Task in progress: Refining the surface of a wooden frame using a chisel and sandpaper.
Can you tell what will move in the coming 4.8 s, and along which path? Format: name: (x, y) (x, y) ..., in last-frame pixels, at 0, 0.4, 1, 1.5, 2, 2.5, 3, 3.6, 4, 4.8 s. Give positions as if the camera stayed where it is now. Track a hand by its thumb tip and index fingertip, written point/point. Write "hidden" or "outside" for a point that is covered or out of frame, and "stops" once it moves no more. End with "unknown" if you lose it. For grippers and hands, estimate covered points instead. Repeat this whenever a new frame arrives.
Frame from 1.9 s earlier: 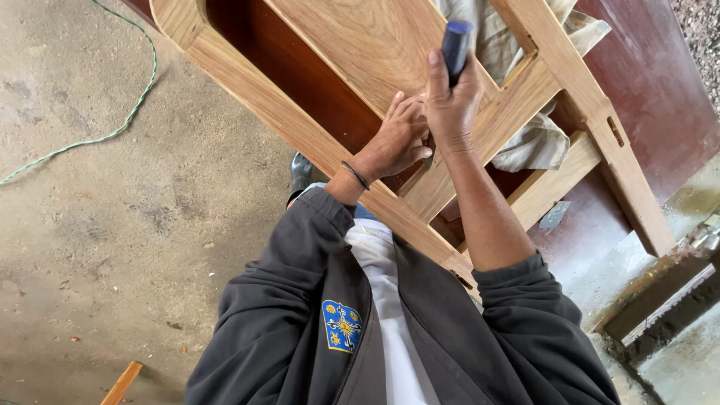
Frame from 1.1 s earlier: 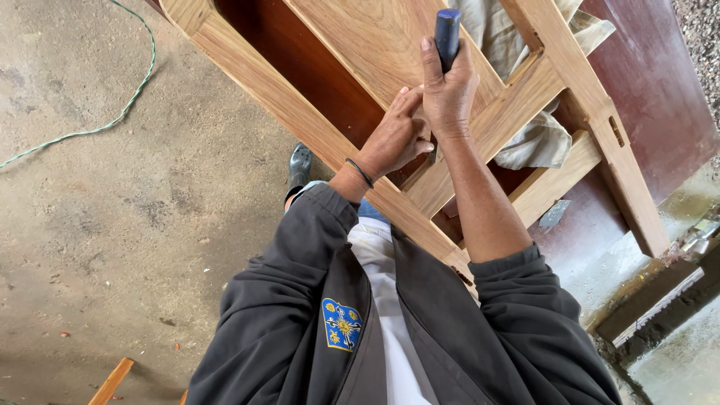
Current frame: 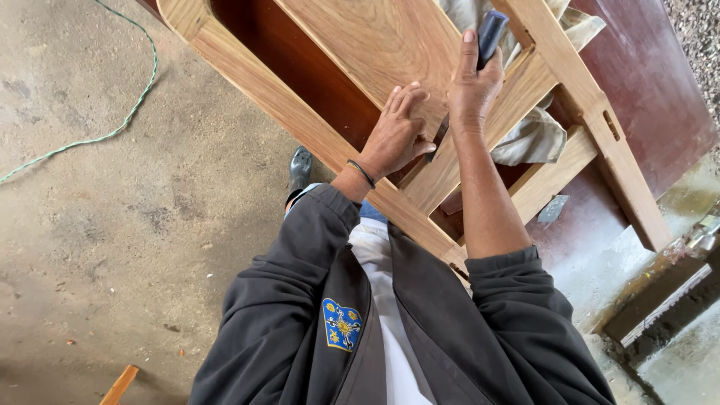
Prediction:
chisel with dark blue handle: (468, 88) (471, 92) (541, 113) (543, 118) (572, 131) (503, 180) (480, 207) (474, 208) (475, 206) (522, 206)
left hand: (435, 147)/(419, 142) (432, 149)/(417, 144) (420, 172)/(422, 165) (434, 155)/(426, 167) (429, 148)/(414, 166) (463, 169)/(466, 173) (456, 179)/(445, 181) (449, 163)/(429, 161) (449, 164)/(430, 163) (445, 157)/(433, 142)
right hand: (472, 33)/(466, 51) (485, 36)/(477, 55) (587, 66)/(553, 96) (595, 85)/(556, 100) (640, 127)/(598, 115) (552, 196)/(531, 178) (492, 233)/(490, 208) (485, 238)/(480, 209) (488, 236)/(481, 208) (530, 234)/(521, 217)

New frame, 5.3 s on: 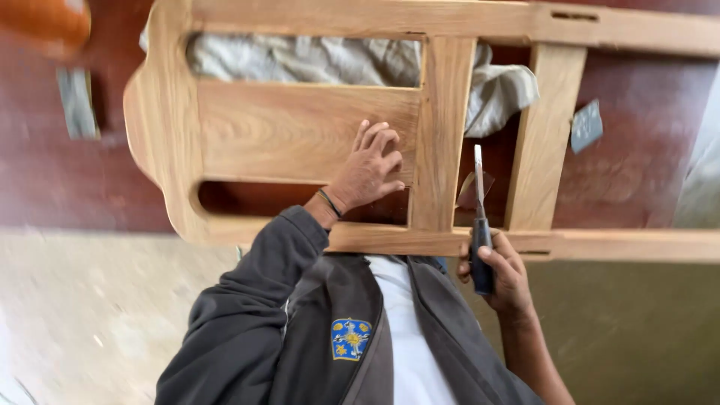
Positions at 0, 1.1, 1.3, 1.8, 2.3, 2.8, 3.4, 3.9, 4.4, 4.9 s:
chisel with dark blue handle: (480, 219) (339, 226) (340, 223) (337, 222) (343, 221) (343, 221) (347, 218) (345, 217) (346, 208) (341, 212)
left hand: (403, 187)/(393, 166) (381, 199)/(378, 188) (379, 199)/(379, 191) (382, 196)/(380, 191) (388, 196)/(380, 194) (388, 197)/(378, 195) (393, 194)/(386, 193) (391, 194)/(384, 194) (394, 192)/(387, 191) (388, 194)/(378, 192)
right hand: (483, 252)/(476, 235) (338, 227)/(362, 215) (338, 224)/(361, 212) (339, 224)/(360, 211) (343, 221)/(369, 211) (344, 222)/(368, 211) (347, 219)/(373, 209) (346, 218)/(371, 209) (346, 209)/(372, 204) (340, 212)/(365, 207)

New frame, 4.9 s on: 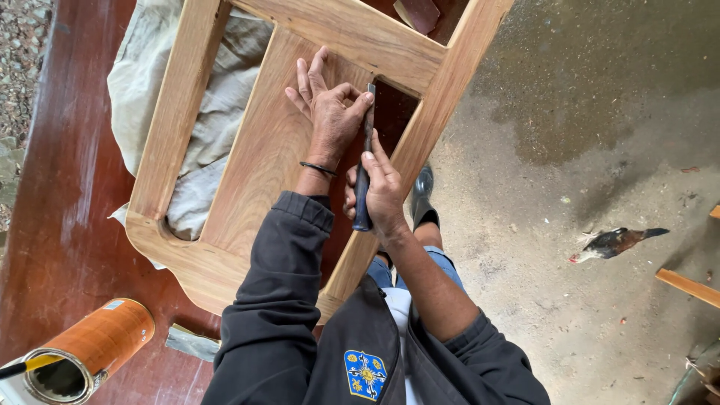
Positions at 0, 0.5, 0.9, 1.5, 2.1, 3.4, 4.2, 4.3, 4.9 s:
chisel with dark blue handle: (367, 155) (370, 152) (370, 149) (372, 151) (368, 147) (390, 175) (375, 161) (376, 159) (445, 142)
left hand: (373, 98)/(366, 108) (373, 95)/(365, 105) (373, 94)/(366, 104) (373, 91)/(366, 104) (373, 88)/(368, 97) (367, 91)/(352, 91) (370, 104)/(350, 97) (368, 104)/(350, 98) (381, 82)/(342, 77)
right hand: (365, 155)/(374, 127) (369, 150)/(377, 121) (369, 149)/(377, 119) (369, 149)/(377, 119) (366, 146)/(376, 119) (389, 182)/(381, 163) (376, 163)/(379, 134) (377, 160)/(379, 131) (441, 147)/(435, 128)

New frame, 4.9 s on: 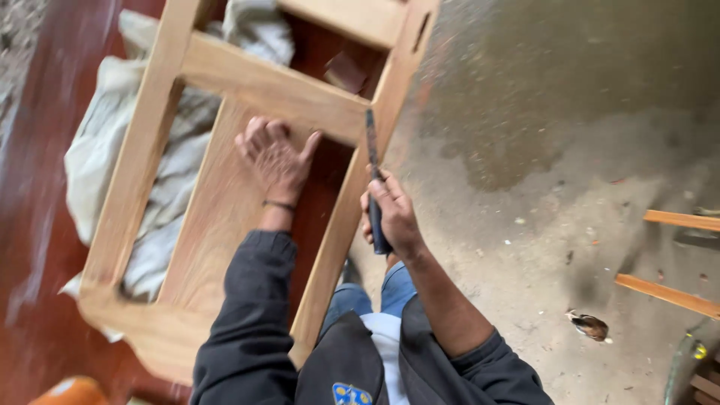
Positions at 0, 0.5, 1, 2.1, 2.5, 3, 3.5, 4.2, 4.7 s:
chisel with dark blue handle: (376, 180) (468, 120) (331, 49) (321, 42) stops
folded reddish-brown sandpaper: (344, 73) (344, 73) hidden (331, 64) (312, 106) (304, 139) (304, 149) (306, 159) (301, 149)
left hand: (320, 136)/(286, 135) (319, 155)/(289, 137) (356, 142)/(322, 117) (322, 117)/(313, 118) (332, 164)/(319, 159) (319, 234)/(316, 288) stops
right hand: (374, 184)/(367, 169) (460, 146)/(454, 113) (356, 78)/(332, 48) (344, 56)/(338, 53) (317, 111)/(302, 105) (318, 147)/(299, 138) (312, 151)/(298, 141) (318, 162)/(302, 154) (314, 152)/(297, 143)

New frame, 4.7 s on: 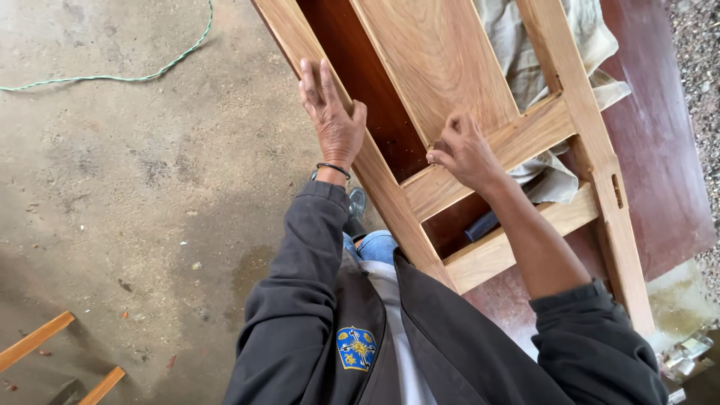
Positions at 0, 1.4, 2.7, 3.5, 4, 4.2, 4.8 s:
folded reddish-brown sandpaper: (436, 149) (435, 109) (428, 141) (440, 151) (430, 142) (431, 141) (437, 150)
right hand: (427, 157)/(446, 149) (419, 119)/(441, 119) (421, 145)/(439, 146) (430, 157)/(454, 158) (424, 145)/(443, 150) (424, 142)/(442, 149) (428, 156)/(445, 155)

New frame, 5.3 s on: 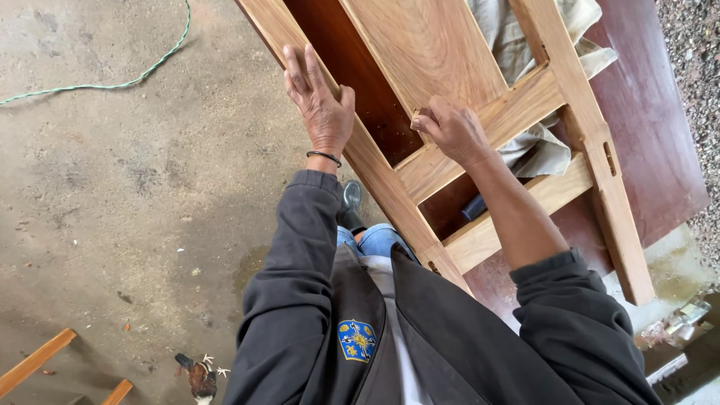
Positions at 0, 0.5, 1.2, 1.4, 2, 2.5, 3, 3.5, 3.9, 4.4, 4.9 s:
folded reddish-brown sandpaper: (421, 116) (427, 138) (424, 139) (418, 134) (420, 135) (426, 141) (424, 143) (419, 150) (401, 157) (394, 146) (411, 155)
left hand: (339, 87)/(309, 46) (339, 88)/(307, 46) (338, 84)/(309, 45) (339, 86)/(307, 45) (340, 83)/(308, 46) (418, 186)/(419, 182) (354, 108)/(343, 74) (355, 105)/(337, 71) (350, 94)/(329, 55) stops
right hand: (416, 120)/(435, 122) (421, 139)/(436, 147) (423, 137)/(434, 148) (420, 132)/(428, 137) (418, 134)/(430, 137) (422, 145)/(434, 142) (427, 144)/(440, 159) (417, 151)/(430, 166) (399, 154)/(410, 165) (397, 153)/(399, 168) (407, 157)/(420, 174)

